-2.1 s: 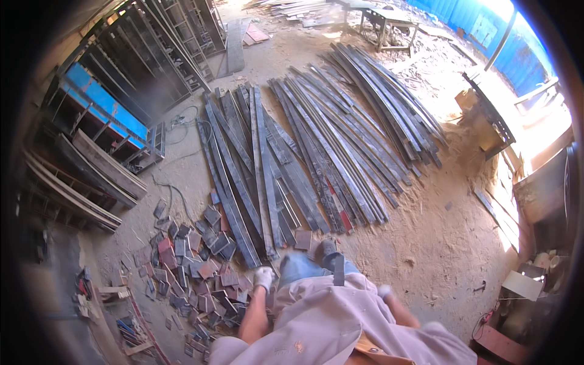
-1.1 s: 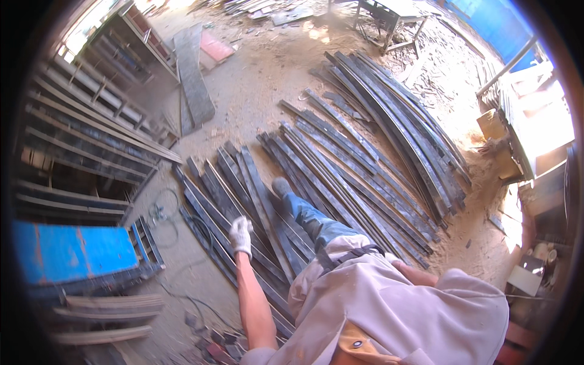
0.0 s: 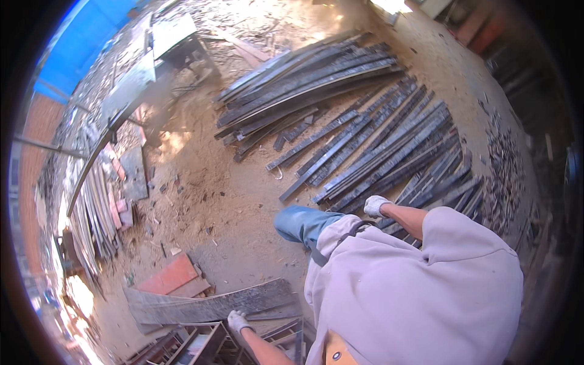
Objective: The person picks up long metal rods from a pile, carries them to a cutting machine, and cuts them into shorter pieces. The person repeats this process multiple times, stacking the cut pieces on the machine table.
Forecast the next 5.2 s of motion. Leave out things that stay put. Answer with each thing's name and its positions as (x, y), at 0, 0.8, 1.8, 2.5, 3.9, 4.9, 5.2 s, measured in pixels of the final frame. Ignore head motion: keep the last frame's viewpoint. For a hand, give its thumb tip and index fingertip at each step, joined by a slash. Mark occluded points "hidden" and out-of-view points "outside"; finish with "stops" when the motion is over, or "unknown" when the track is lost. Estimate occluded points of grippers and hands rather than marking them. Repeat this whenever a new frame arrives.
bundle of long dark-faced strips: (354, 139) (354, 139) (325, 160) (300, 130) (347, 136) (317, 150) (322, 143)
left hand: (230, 310)/(232, 308) (223, 193)/(223, 191) (276, 170)/(275, 164) (271, 164)/(271, 166) (297, 162)/(298, 159) (276, 156)/(280, 168) (271, 157)/(279, 175)
right hand: (367, 213)/(369, 216) (299, 223)/(297, 225) (288, 195)/(299, 200) (274, 163)/(275, 164) (310, 170)/(318, 176) (267, 165)/(268, 168) (257, 164)/(251, 180)

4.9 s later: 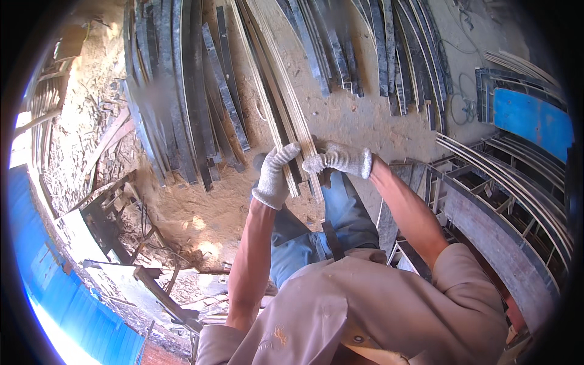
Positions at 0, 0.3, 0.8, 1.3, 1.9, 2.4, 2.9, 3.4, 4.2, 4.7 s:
bundle of long dark-faced strips: (269, 78) (280, 82) (282, 173) (253, 234) (266, 215) (321, 192) (332, 201) (281, 167) (150, 293) (161, 302)
left hand: (294, 146)/(313, 143) (309, 160)/(335, 154) (308, 219)/(336, 213) (291, 260)/(304, 259) (314, 260)/(328, 258) (345, 266)/(358, 247) (352, 218)/(360, 222) (346, 239)/(343, 224) (196, 308)/(194, 297) (164, 290)/(166, 285)
right hand: (305, 164)/(301, 160) (317, 191)/(329, 201) (316, 254)/(327, 257) (292, 276)/(296, 273) (309, 287)/(326, 275) (347, 249)/(366, 219) (372, 313)/(391, 305) (379, 280)/(396, 272) (313, 263)/(307, 252) (217, 260)/(195, 261)

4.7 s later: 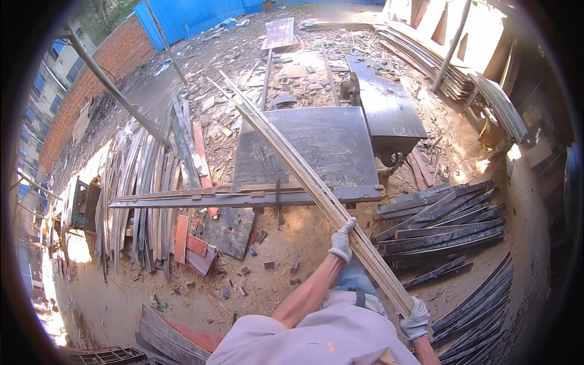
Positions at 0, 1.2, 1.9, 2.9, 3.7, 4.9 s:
bundle of long dark-faced strips: (315, 187) (304, 164) (317, 157) (321, 153) (320, 154) (312, 156)
left hand: (351, 218)/(352, 221) (315, 179)/(318, 155) (311, 180)/(314, 153) stops
right hand: (403, 312)/(413, 298) (340, 172)/(335, 158) (380, 169)/(380, 160) (384, 164)/(386, 161) (381, 164)/(380, 166) (372, 167)/(375, 170)

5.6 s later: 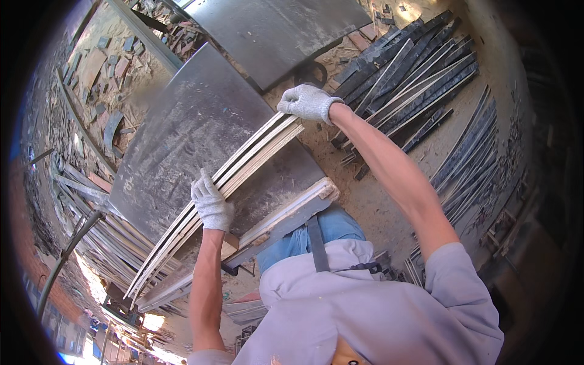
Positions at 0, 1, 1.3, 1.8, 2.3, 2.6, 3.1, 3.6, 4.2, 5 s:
bundle of long dark-faced strips: (205, 201) (204, 204) (202, 206) (203, 201) (204, 200) (201, 200) (201, 200) (198, 197) (189, 217) (232, 224)
sliding metal saw table with fence: (205, 153) (202, 147) (196, 146) (195, 141) (192, 142) (190, 142) (191, 143) (191, 145) (197, 161) (201, 159)
left hand: (224, 197)/(201, 168) (231, 193)/(212, 171) (230, 189)/(210, 169) (229, 182)/(211, 171) (227, 179)/(208, 170) (225, 178)/(207, 169) (226, 176)/(208, 169) (227, 169)/(206, 165) (241, 176)/(216, 163) (201, 228)/(201, 219)
right hand: (279, 108)/(284, 108) (254, 163)/(241, 147) (254, 160)/(241, 143) (255, 158)/(245, 144) (254, 159)/(245, 145) (252, 158)/(244, 143) (249, 160)/(243, 143) (245, 159)/(240, 137) (266, 151)/(247, 134) (416, 142)/(410, 113)

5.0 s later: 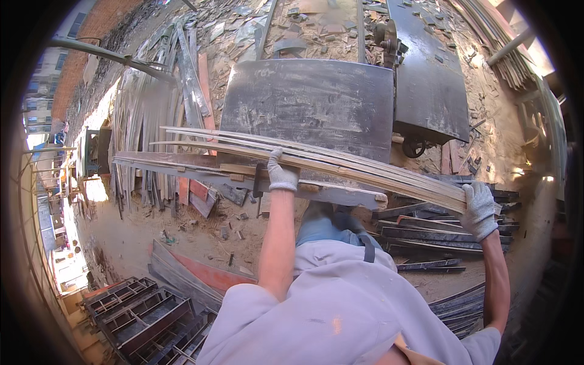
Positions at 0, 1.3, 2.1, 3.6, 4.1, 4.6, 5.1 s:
bundle of long dark-faced strips: (315, 162) (279, 161) (279, 163) (224, 155) (214, 187) (357, 257) (374, 240)
left hand: (278, 148)/(279, 145) (276, 153)/(284, 152) (278, 168)/(279, 160) (172, 170)/(221, 131) (187, 245)/(199, 160) (318, 289)/(311, 255) (295, 259)/(288, 232)
right hand: (454, 210)/(464, 187) (444, 249)/(458, 225) (453, 248)/(468, 222) (396, 261)/(409, 247) (326, 220)/(334, 190) (293, 152)/(285, 167) (459, 210)/(464, 211)

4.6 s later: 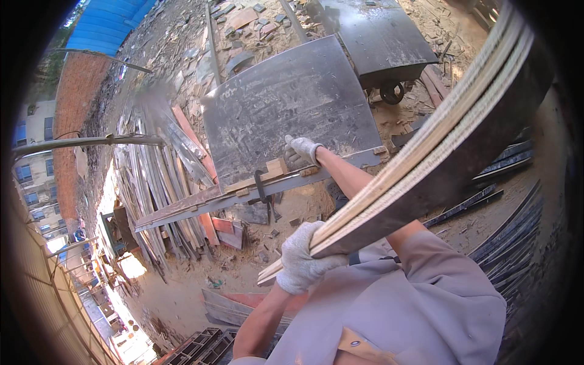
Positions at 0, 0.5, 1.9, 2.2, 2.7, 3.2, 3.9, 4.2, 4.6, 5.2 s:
bundle of long dark-faced strips: (374, 210) (391, 192) (421, 121) (435, 134) (423, 140) (412, 147) (419, 137) (412, 139) (403, 141) (388, 142)
left hand: (346, 260)/(327, 227) (314, 238)/(300, 216) (348, 138)/(350, 122) (375, 143)/(376, 129) (372, 149)/(364, 135) (334, 168)/(322, 151) (320, 152)/(318, 151) (320, 151)/(317, 151) (325, 152)/(321, 148) (331, 148)/(326, 148)
right hand: (284, 147)/(282, 163) (464, 129)/(470, 128) (514, 117)/(508, 103) (530, 115)/(524, 103) (520, 109)/(513, 98) (511, 121)/(502, 110) (495, 126)/(489, 118) (473, 132)/(468, 119) (448, 136)/(443, 129) (445, 134)/(437, 123)

